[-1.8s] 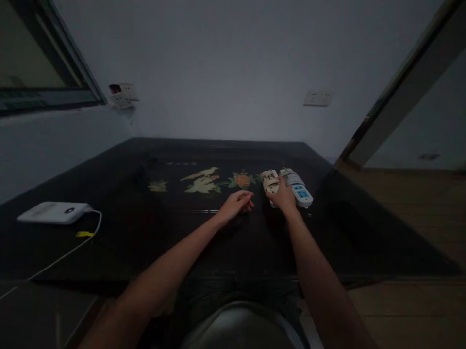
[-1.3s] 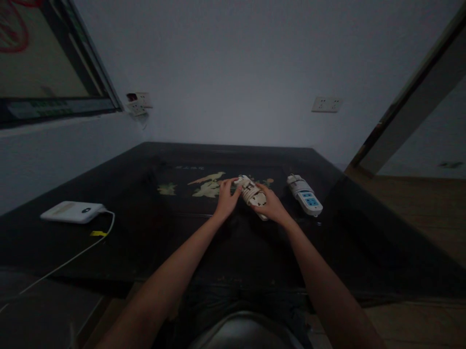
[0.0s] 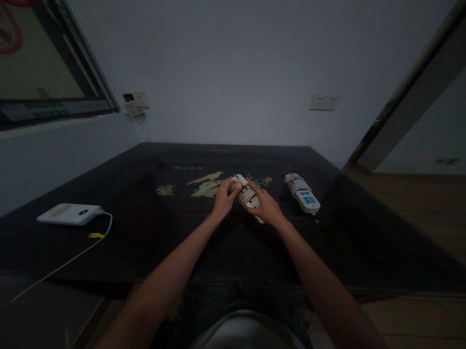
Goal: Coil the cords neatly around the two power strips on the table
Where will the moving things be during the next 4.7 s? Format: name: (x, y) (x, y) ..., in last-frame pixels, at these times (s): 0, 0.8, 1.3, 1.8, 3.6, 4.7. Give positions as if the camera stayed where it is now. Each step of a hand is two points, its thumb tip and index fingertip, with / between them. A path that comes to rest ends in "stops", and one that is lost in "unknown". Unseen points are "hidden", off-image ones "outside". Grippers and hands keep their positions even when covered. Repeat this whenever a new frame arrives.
white power strip with cream cord: (249, 197) (256, 189) (259, 187) (255, 204) (280, 174) (274, 196)
left hand: (239, 187)/(238, 183) (231, 178)/(232, 176) (245, 192)/(247, 192) unknown
right hand: (246, 207)/(248, 184) (254, 192)/(259, 176) (261, 194)/(259, 173) (261, 213)/(251, 178) (278, 180)/(283, 159) (288, 208)/(261, 170)

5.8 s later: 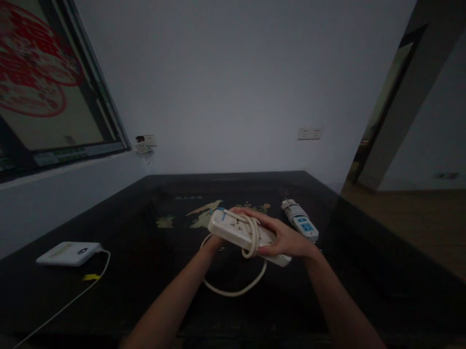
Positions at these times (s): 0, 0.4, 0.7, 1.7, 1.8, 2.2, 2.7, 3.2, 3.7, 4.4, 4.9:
white power strip with cream cord: (249, 236) (264, 225) (268, 206) (257, 240) (253, 254) (270, 233) (268, 212) (264, 217) (265, 217) (261, 217) (258, 213)
left hand: (243, 219)/(245, 216) (225, 202)/(226, 203) (256, 239)/(253, 236) unknown
right hand: (256, 254)/(242, 210) (265, 236)/(258, 209) (266, 217)/(268, 192) (271, 247)/(246, 226) (268, 267)/(243, 240) (272, 240)/(261, 219) (267, 211)/(269, 203) (261, 216)/(265, 208) (262, 216)/(266, 208) (263, 214)/(263, 209) (264, 210)/(261, 208)

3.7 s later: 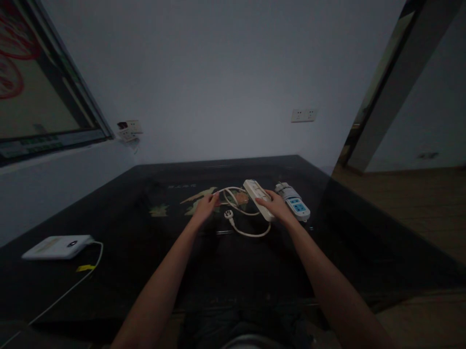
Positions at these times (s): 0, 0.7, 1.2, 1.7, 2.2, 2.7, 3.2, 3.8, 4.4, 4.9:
white power strip with cream cord: (260, 200) (255, 200) (253, 196) (238, 194) (208, 199) (211, 206) (211, 207) (212, 206) (214, 210) (216, 211)
left hand: (219, 193)/(219, 199) (223, 195)/(225, 195) (226, 200)/(225, 197) (239, 202)/(238, 194) (204, 204)/(210, 196) (210, 209)/(212, 203) (211, 210)/(213, 204) (211, 209)/(214, 202) (214, 212)/(217, 204) (215, 216)/(219, 205)
right hand: (257, 199)/(261, 191) (258, 197)/(257, 192) (258, 193)/(256, 191) (246, 199)/(244, 186) (256, 196)/(254, 191) (252, 206)/(252, 207) (252, 206)/(253, 199) (260, 194)/(260, 181) (260, 195)/(254, 183) (262, 197)/(255, 186)

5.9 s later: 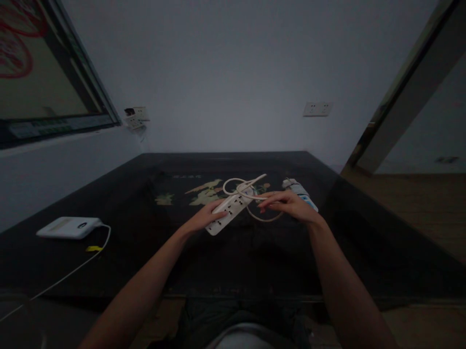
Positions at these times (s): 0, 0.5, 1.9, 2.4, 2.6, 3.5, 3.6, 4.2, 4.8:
white power strip with cream cord: (231, 208) (227, 199) (230, 209) (231, 209) (232, 203) (233, 202) (232, 202) (225, 196) (223, 195)
left hand: (228, 213)/(231, 202) (226, 204)/(225, 192) (227, 214)/(233, 201) (230, 215)/(235, 202) (230, 211)/(231, 197) (230, 208)/(231, 197) (230, 208)/(231, 197) (227, 204)/(227, 196) (216, 196)/(225, 197)
right hand: (266, 208)/(259, 208) (260, 199)/(253, 185) (265, 198)/(257, 181) (258, 207)/(245, 188) (257, 202)/(246, 184) (238, 215)/(233, 192) (237, 215)/(232, 192) (236, 212)/(225, 202) (224, 228)/(211, 217)

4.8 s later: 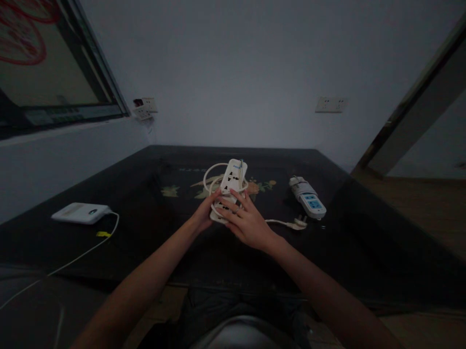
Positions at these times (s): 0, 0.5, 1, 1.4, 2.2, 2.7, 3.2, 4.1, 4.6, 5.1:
white power strip with cream cord: (229, 190) (216, 181) (216, 179) (239, 199) (248, 223) (250, 219) (246, 214) (244, 221) (241, 211) (236, 202)
left hand: (222, 191)/(232, 192) (210, 181)/(219, 178) unknown
right hand: (229, 222)/(216, 211) (275, 197)/(275, 196) (296, 238)/(303, 234) (310, 205)/(315, 195) (296, 139)/(291, 131) (275, 169)/(270, 159) (265, 176)/(253, 172) (238, 182)/(237, 178) (262, 160)/(267, 158) (258, 179)/(252, 166)

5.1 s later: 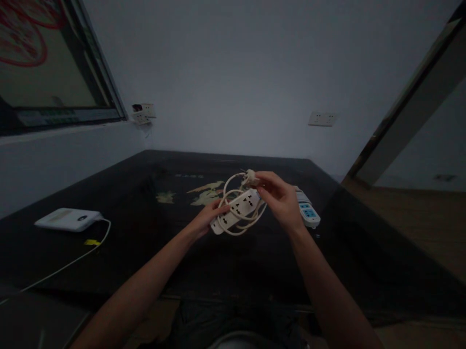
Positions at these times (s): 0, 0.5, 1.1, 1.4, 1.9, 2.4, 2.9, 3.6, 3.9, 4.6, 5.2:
white power strip with cream cord: (236, 210) (233, 209) (233, 206) (231, 201) (233, 202) (233, 202) (231, 206) (226, 198) (225, 198) (219, 200) (220, 198)
left hand: (233, 208)/(233, 205) (229, 204)/(231, 203) (227, 201)/(229, 202) (225, 198)/(226, 198) (226, 200)/(227, 198) (226, 200)/(229, 198) (227, 203)/(228, 203) (219, 195)/(222, 195) (218, 196)/(221, 195) (220, 196)/(223, 196) (222, 202)/(221, 197)
right hand: (258, 188)/(253, 177) (242, 201)/(242, 195) (238, 207)/(231, 200) (237, 207)/(231, 196) (241, 200)/(239, 190) (247, 194)/(247, 190) (254, 189)/(254, 186) (235, 206)/(227, 200) (232, 211)/(226, 209) (231, 214)/(223, 213) (234, 212)/(226, 209)

